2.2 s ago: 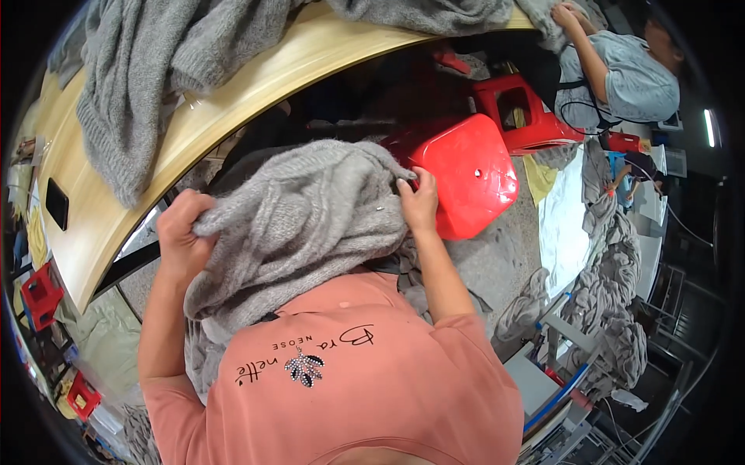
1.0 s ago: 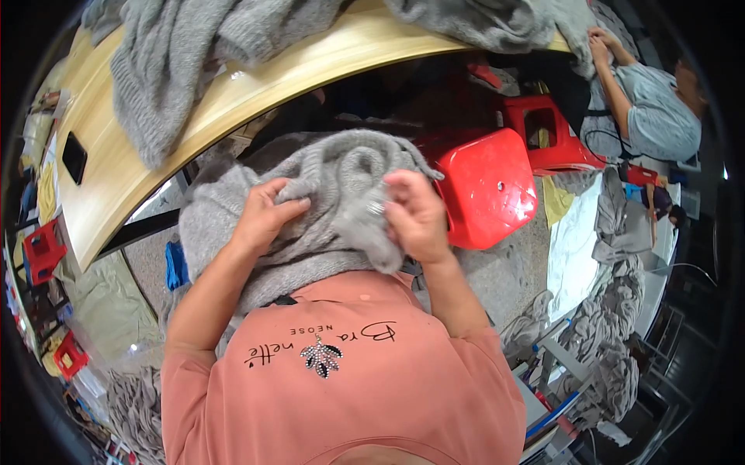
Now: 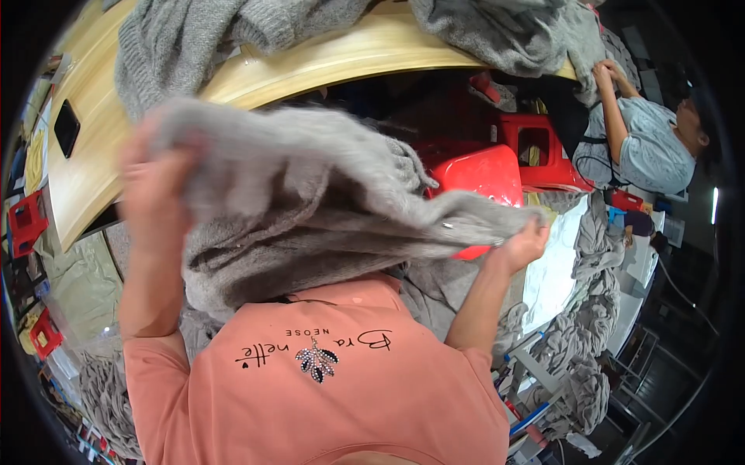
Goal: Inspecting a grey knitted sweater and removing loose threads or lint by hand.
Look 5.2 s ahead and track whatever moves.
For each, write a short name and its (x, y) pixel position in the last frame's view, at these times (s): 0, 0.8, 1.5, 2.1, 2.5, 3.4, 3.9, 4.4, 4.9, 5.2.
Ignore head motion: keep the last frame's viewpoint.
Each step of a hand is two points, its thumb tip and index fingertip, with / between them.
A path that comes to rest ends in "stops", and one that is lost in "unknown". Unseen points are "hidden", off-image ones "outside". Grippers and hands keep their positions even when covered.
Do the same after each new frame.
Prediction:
grey knitted sweater: (309, 192) (300, 196) (299, 192) (297, 187) (296, 188) (295, 187) (307, 215) stops
left hand: (202, 142)/(215, 115) (332, 210)/(337, 208) (327, 216)/(334, 209) (332, 205)/(332, 203) (329, 211)/(331, 210) (313, 206)/(322, 199) (321, 180)/(317, 176) (319, 183)/(320, 182) (313, 201)/(309, 199) (306, 208)/(304, 202)
right hand: (527, 215)/(530, 208) (353, 211)/(349, 197) (355, 224)/(343, 214) (352, 219)/(348, 205) (349, 224)/(345, 214) (342, 211)/(338, 205) (406, 174)/(411, 166) (400, 209)/(405, 200) (421, 193)/(423, 185) (416, 199)/(420, 185)

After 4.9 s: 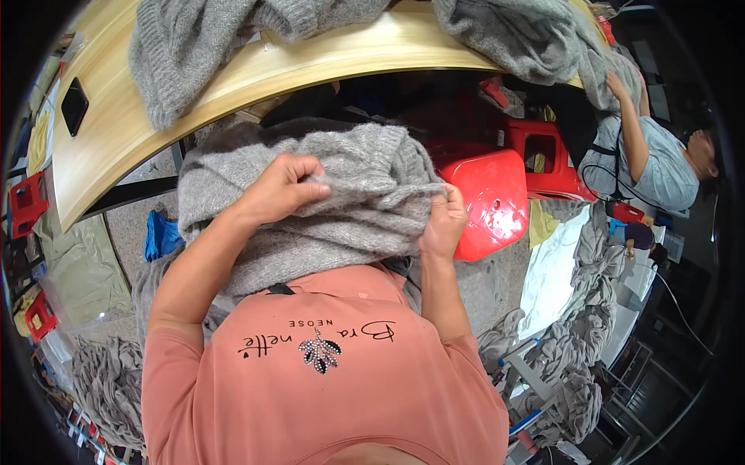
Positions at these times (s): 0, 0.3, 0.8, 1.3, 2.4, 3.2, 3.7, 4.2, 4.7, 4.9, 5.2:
grey knitted sweater: (320, 207) (320, 207) (308, 192) (306, 186) (303, 181) (292, 187) (314, 194) (311, 205) (320, 182) (317, 185) (309, 194)
left hand: (325, 192)/(321, 189) (318, 198)/(316, 192) (355, 203)/(353, 202) (342, 206)/(342, 205) (332, 204)/(338, 200) (336, 192)/(340, 188) (300, 163)/(295, 155) (241, 225)/(242, 221) (337, 255)/(326, 247) (309, 261)/(304, 256) (249, 308)/(249, 300)
right hand: (432, 190)/(433, 183) (426, 196)/(430, 183) (355, 252)/(349, 250) (359, 212)/(351, 207) (365, 216)/(352, 201) (383, 200)/(374, 185) (361, 225)/(348, 214) (436, 218)/(443, 222) (440, 190)/(438, 188) (395, 203)/(414, 189) (385, 215)/(395, 199)

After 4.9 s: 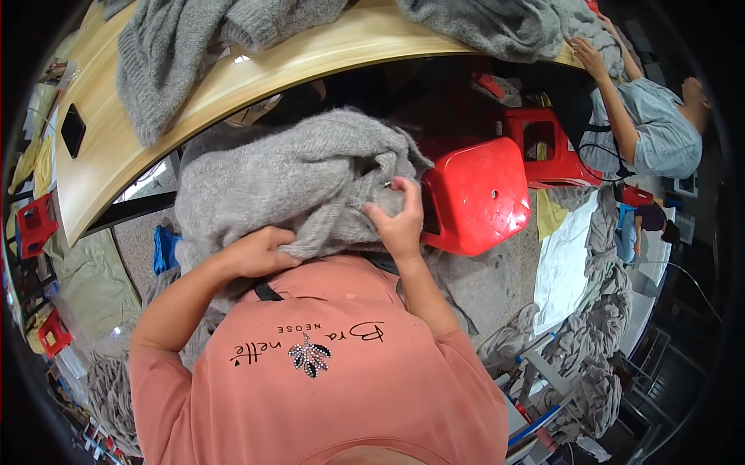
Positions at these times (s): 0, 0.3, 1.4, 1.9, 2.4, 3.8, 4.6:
left hand: (295, 262)/(290, 257) (237, 309)/(238, 302) (321, 201)/(318, 193) (330, 204)/(327, 199) (328, 196)/(328, 188) (348, 202)/(348, 201) (334, 196)/(340, 189)
right hand: (379, 199)/(397, 182) (372, 212)/(381, 195) (365, 201)/(379, 167) (348, 195)/(346, 192) (341, 196)/(340, 200) (353, 221)/(347, 212) (359, 201)/(351, 186)

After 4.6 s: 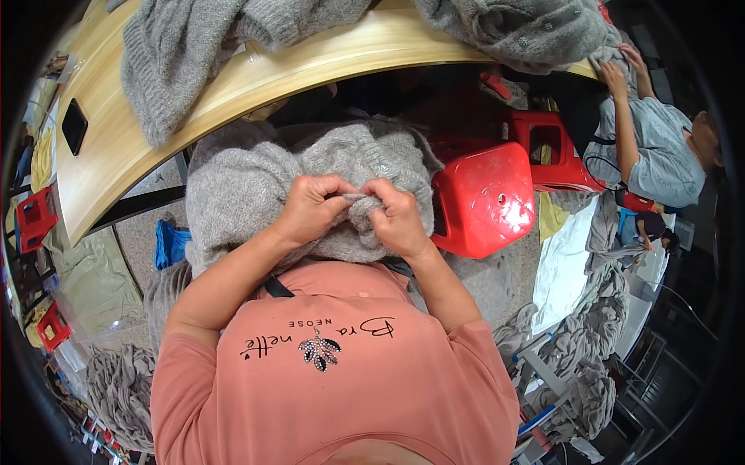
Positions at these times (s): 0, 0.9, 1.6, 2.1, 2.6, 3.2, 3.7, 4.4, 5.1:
grey knitted sweater: (309, 184) (305, 186) (313, 202) (315, 206) (313, 206) (322, 211) (312, 189) stops
left hand: (349, 202)/(356, 196) (342, 203)/(349, 201) (257, 157)/(254, 146) (300, 201)/(296, 176) (332, 185)/(329, 183) (331, 204)/(330, 197) (336, 212)/(336, 209) (339, 213)/(334, 213) (278, 247)/(282, 240)
right hand: (375, 208)/(367, 193) (370, 205)/(363, 194) (436, 202)/(433, 189) (424, 199)/(438, 177) (365, 225)/(383, 210) (508, 216)/(523, 198) (359, 211)/(361, 207) (351, 197)/(354, 200) (405, 218)/(399, 209)

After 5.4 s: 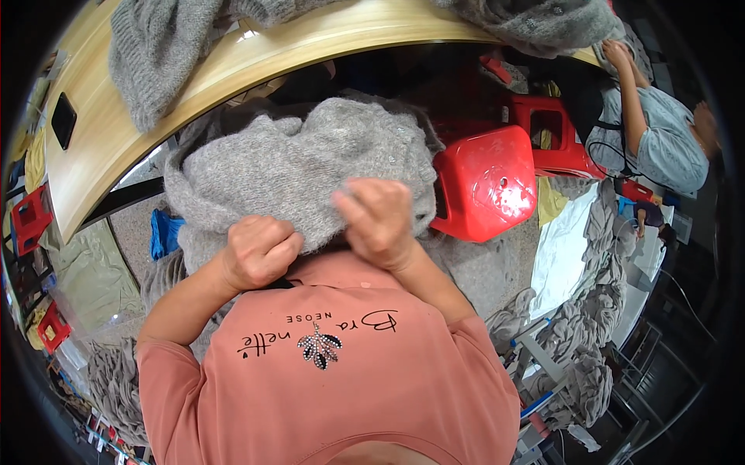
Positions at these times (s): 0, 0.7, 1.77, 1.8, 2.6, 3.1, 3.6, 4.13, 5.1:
grey knitted sweater: (303, 174) (305, 175) (313, 175) (312, 175) (294, 166) (291, 161) (300, 163) stops
left hand: (290, 245)/(294, 239) (275, 246)/(280, 241) (351, 151)/(349, 157) (352, 152)/(350, 158) (365, 180)/(357, 186) (354, 173)/(345, 178) (355, 187)/(345, 197) (337, 189)/(341, 186) (329, 185)/(339, 182)
right hand: (360, 213)/(346, 196) (383, 210)/(372, 200) (399, 206)/(414, 195) (400, 203)/(413, 193) (374, 204)/(369, 195) (349, 209)/(346, 200) (354, 212)/(350, 203) (362, 191)/(354, 179) (364, 195)/(361, 191)

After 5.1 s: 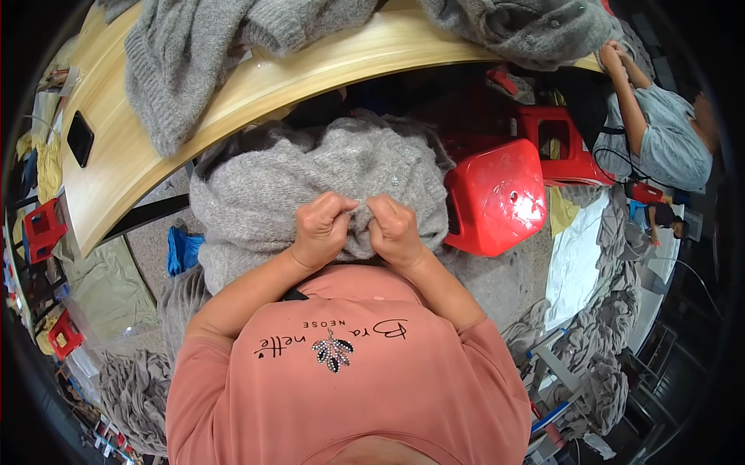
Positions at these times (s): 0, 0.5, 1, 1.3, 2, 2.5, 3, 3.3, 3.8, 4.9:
grey knitted sweater: (317, 186) (318, 186) (318, 188) (314, 185) (292, 173) (444, 42) (526, 221) (488, 300) stops
grey knitted sweater: hidden hidden hidden hidden hidden (531, 324) (531, 324) (531, 324) (334, 206) (378, 206)
left hand: (344, 208)/(353, 205) (333, 206)/(341, 201) (354, 229)/(360, 223) (363, 226)/(371, 219) (314, 157)/(316, 137) (660, 277)/(661, 246) (567, 414)/(587, 396) (495, 325)/(486, 319) outside (365, 151)/(365, 144)
right hand: (376, 216)/(373, 213) (362, 205)/(361, 204) (379, 236)/(381, 219) (383, 241)/(382, 227) (410, 218)/(431, 202) (327, 196)/(327, 172) (312, 207)/(317, 179) (320, 214)/(322, 194) (422, 202)/(435, 195) (450, 229)/(447, 224)

